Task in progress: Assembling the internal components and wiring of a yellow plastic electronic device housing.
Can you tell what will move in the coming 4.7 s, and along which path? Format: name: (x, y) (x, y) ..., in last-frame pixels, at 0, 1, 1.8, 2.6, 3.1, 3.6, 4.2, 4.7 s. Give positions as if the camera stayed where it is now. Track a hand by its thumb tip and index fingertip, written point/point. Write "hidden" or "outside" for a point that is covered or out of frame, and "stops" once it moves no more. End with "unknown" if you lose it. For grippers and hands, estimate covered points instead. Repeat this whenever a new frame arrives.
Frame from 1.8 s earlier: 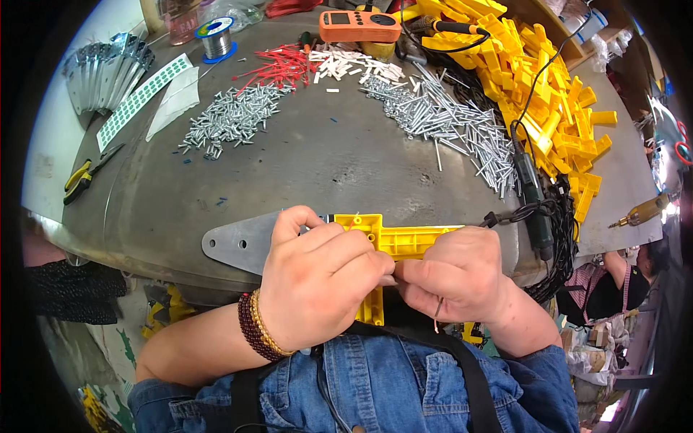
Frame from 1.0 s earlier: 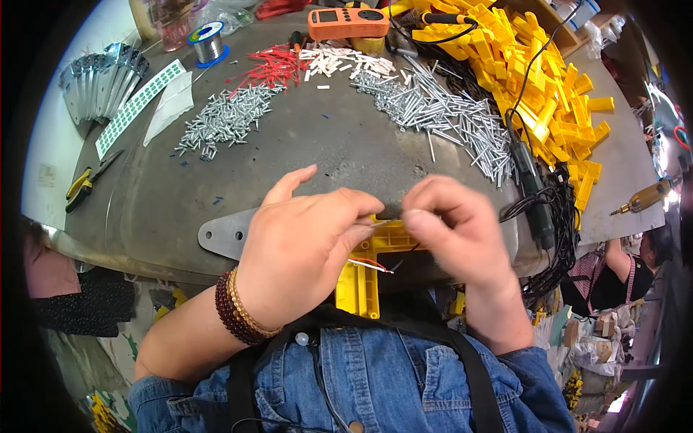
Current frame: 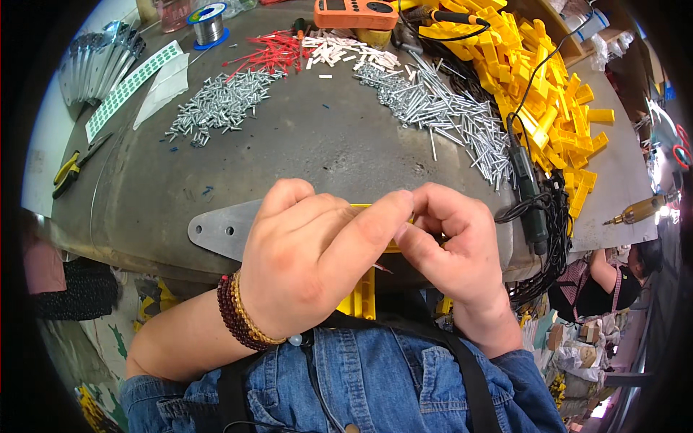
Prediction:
black power cord: (518, 209) (521, 206) (521, 207) (514, 201) (476, 203) stops
black and yellow soldering iron: (446, 16) (446, 16) (446, 16) (446, 16) (446, 16) (460, 52) (476, 112) (453, 121)
strand of solder wire: (95, 189) (95, 189) (95, 189) (95, 189) (95, 189) (97, 185) (214, 160) (224, 153)
left hand: (366, 234)/(401, 200) (359, 238)/(372, 226) (360, 252)/(370, 245) (347, 237)/(347, 228) (159, 257)/(153, 189) (73, 264)/(72, 265) (304, 209)/(320, 200) (316, 205)/(330, 186)
right hand: (393, 228)/(397, 226) (398, 236)/(400, 232) (403, 240)/(407, 233) (392, 242)/(388, 229) (462, 119)/(456, 87) outside (541, 67)/(512, 65) (532, 72)/(490, 67)

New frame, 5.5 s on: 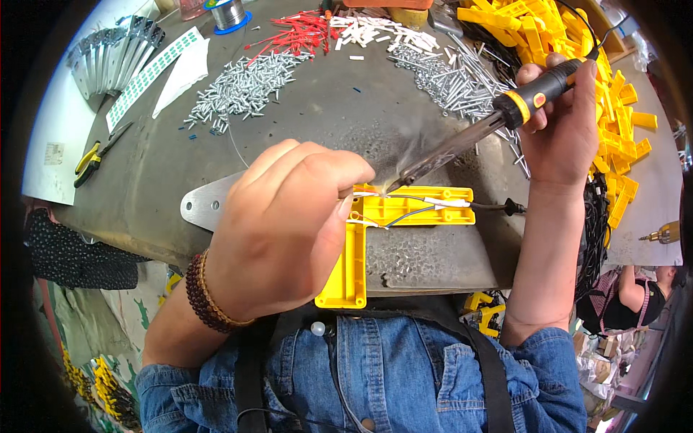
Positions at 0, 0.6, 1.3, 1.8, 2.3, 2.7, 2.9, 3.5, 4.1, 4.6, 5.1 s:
yellow housing base with metal heating plate: (355, 222) (355, 222) (355, 222) (355, 222) (347, 217) (353, 208) (351, 203) (354, 209) (350, 209) (353, 215) (353, 215)
black power cord: (512, 207) (512, 207) (512, 207) (512, 207) (512, 207) (569, 210) (571, 206) (561, 204) (556, 203) (550, 203) (560, 209)
black and yellow soldering iron: (505, 113) (495, 134) (496, 131) (552, 16) outside stops
strand of solder wire: (237, 149) (246, 141) (251, 149) (116, 158) stops
left hand: (338, 200)/(359, 178) (342, 231)/(367, 211) (340, 229)/(361, 215) (167, 190)/(164, 166) (328, 234)/(333, 220) (343, 239)/(346, 222) (345, 239)/(345, 222) (335, 231)/(328, 224) (334, 232)/(330, 224) (343, 234)/(332, 229) (352, 222)/(353, 206)
right hand: (594, 71)/(554, 60) (593, 71)/(548, 60) (591, 69)/(542, 59) (592, 39)/(579, 28) (481, 152)/(484, 134) (449, 228)/(460, 211) (445, 225)/(456, 208) (413, 236)/(423, 220) (419, 226)/(424, 213) (410, 236)/(413, 213) (420, 229)/(430, 209)

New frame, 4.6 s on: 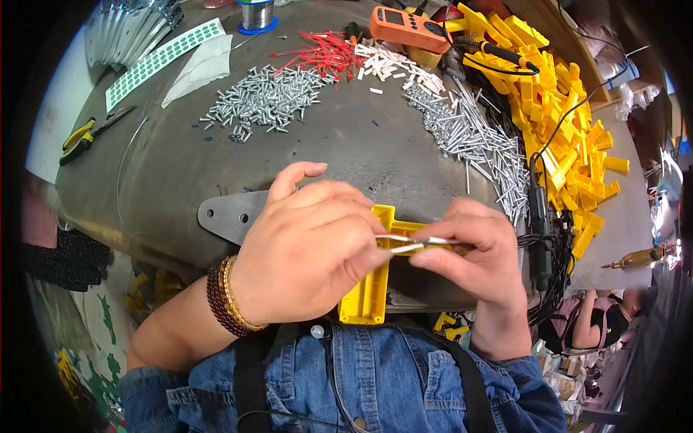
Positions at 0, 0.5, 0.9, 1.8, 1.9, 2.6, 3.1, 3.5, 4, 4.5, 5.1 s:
yellow housing base with metal heating plate: (379, 233) (379, 233) (399, 247) (383, 248) (383, 248) (382, 247) (386, 246) (370, 241) (370, 241) (392, 250) (347, 239)
black power cord: (533, 240) (539, 244) (513, 246) (513, 246) (513, 246) (513, 246) (513, 246) (513, 246) (513, 246) (498, 252) (509, 248)
green and orange screwdriver: (353, 39) (353, 39) (353, 39) (513, 119) (531, 136) (464, 127) (485, 217) (445, 232) (449, 104) (358, 97) (358, 97)
left hand: (364, 256)/(358, 251) (373, 246)/(380, 233) (354, 272)/(350, 271) (371, 231)/(380, 223) (370, 232)/(378, 224) (370, 231)/(374, 219) (370, 234)/(380, 226) (409, 267)/(437, 168) (448, 38)/(438, 38) (402, 286)/(397, 273) (355, 274)/(369, 268)
right hand: (418, 260)/(422, 242) (426, 255)/(435, 239) (474, 114)/(477, 110) (480, 165)/(478, 155) (487, 186)/(484, 170) (473, 112)/(447, 131) (541, 167)/(492, 243) (484, 166)/(453, 243) (551, 105)/(502, 85) (477, 258)/(484, 236) (513, 245)/(524, 223)

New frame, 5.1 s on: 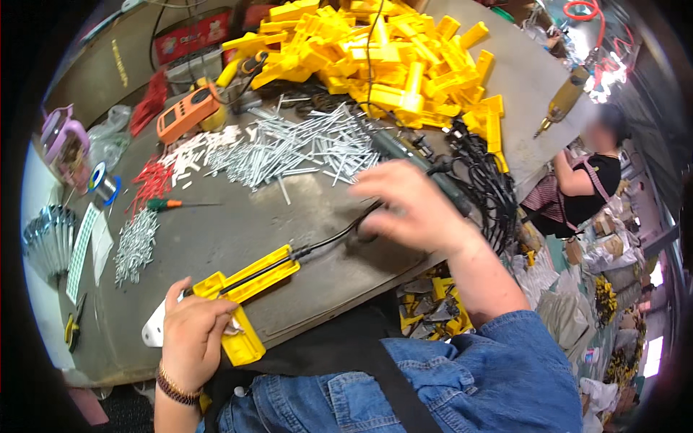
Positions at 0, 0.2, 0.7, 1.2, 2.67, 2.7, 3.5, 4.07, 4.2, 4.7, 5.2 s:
yellow housing base with metal heating plate: (222, 301) (232, 294) (231, 297) (239, 297) (228, 302) (228, 303) (232, 300) (238, 288) (227, 294) (200, 307) (208, 310)
black power cord: (357, 223) (379, 212) stops
yellow housing cover: (489, 121) (502, 128) (481, 92) (475, 68) (230, 309) (229, 309) (251, 288) (266, 262) (254, 267) (216, 297) (232, 292)
long silver screw: hidden hidden hidden hidden hidden hidden hidden hidden (339, 155) (300, 253) (252, 288)
long silver screw: hidden hidden hidden hidden hidden hidden hidden hidden hidden (191, 252) (231, 233)
left hand: (232, 324)/(233, 315) (228, 317)/(220, 291) (232, 315)/(220, 295) (242, 310)/(232, 292) (225, 293)/(216, 264) (226, 295)/(216, 265) (263, 293)/(256, 258) (272, 275)/(263, 247) (273, 267)/(257, 235) (207, 252)/(201, 234) (235, 250)/(229, 247)
right hand: (375, 212)/(369, 186) (498, 137)/(504, 126) (485, 108)/(479, 83) (508, 103)/(498, 77) (286, 286)/(254, 261) (285, 285)/(255, 261) (308, 209)/(315, 201) (356, 170)/(358, 166) (341, 163)/(346, 159) (296, 251)/(294, 242) (265, 288)/(261, 283)

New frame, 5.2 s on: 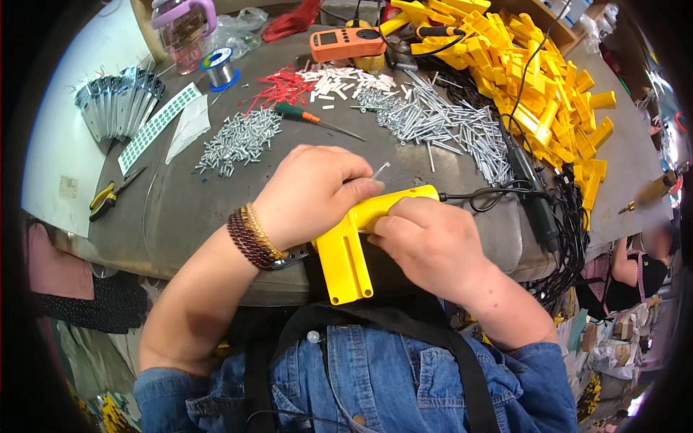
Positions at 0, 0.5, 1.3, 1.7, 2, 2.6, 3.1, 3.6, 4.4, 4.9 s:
yellow housing base with metal heating plate: (325, 238) (305, 237) (269, 213) (269, 213) (265, 213) (288, 216) (290, 217) (300, 211) (283, 220) (280, 218)
yellow housing cover: (352, 229) (334, 228) (309, 209) (309, 209) (302, 212) (311, 214) (308, 213) (321, 212) (314, 220) (308, 222)
long silver screw: (366, 234) (347, 219) (319, 210) stops
long silver screw: (380, 171) (353, 175) (310, 181) stops
left hand: (369, 190)/(360, 184) (355, 179)/(370, 163) (259, 163)/(256, 160) (289, 241)/(286, 226) (311, 293)/(299, 275) (317, 293)/(304, 225) (304, 276)/(321, 215) (301, 276)/(331, 213) (296, 129)/(287, 122) (288, 184)/(283, 178)
right hand: (385, 239)/(386, 232) (367, 234)/(349, 223) (293, 150)/(300, 141) (297, 149)/(302, 141) (308, 148)/(311, 144) (360, 279)/(347, 263) (358, 281)/(332, 268) (328, 156)/(351, 164) (346, 141)/(336, 139) (397, 198)/(388, 189)

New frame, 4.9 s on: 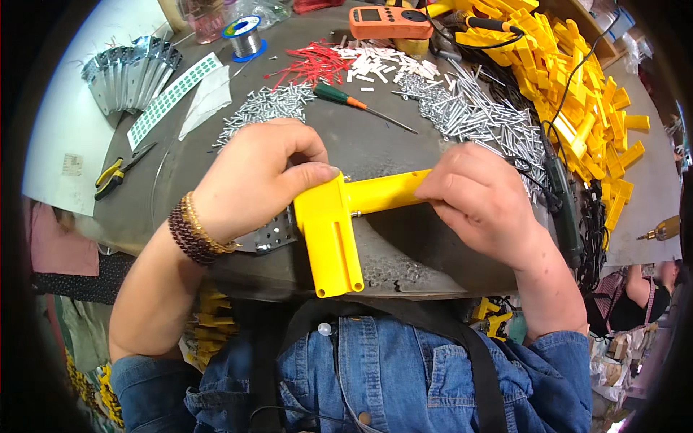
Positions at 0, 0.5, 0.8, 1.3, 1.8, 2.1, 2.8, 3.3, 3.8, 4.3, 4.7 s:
yellow housing base with metal heating plate: (305, 208) (299, 208) (290, 210) (298, 206) (290, 207) (316, 219) (306, 207) (307, 209) (308, 209) (321, 207) (317, 179)
yellow housing cover: (336, 214) (328, 214) (322, 216) (335, 212) (328, 211) (344, 213) (343, 231) (343, 242) (350, 239) (358, 238) (366, 210)
dark electric screwdriver: (563, 211) (563, 211) (563, 211) (563, 211) (560, 192) (625, 204) (608, 161) (558, 129) (549, 85) (528, 82) (507, 275)
left hand: (320, 174)/(314, 167) (318, 169)/(313, 165) (318, 171)/(311, 169) (303, 116)/(293, 111) (327, 117)/(325, 110) (420, 170)/(407, 165) (419, 220)/(419, 189) (401, 225)/(396, 200) (397, 230)/(411, 191) (400, 221)/(399, 194) (395, 179)/(381, 165)
right hand: (439, 202)/(433, 192) (427, 203)/(431, 197) (425, 210)/(427, 201) (437, 214)/(440, 202) (559, 206)/(571, 184) (624, 200)/(622, 178) (572, 179)/(548, 80) (528, 168)/(493, 96) (571, 130)/(510, 60) (521, 158)/(480, 92) (523, 401)/(530, 254)

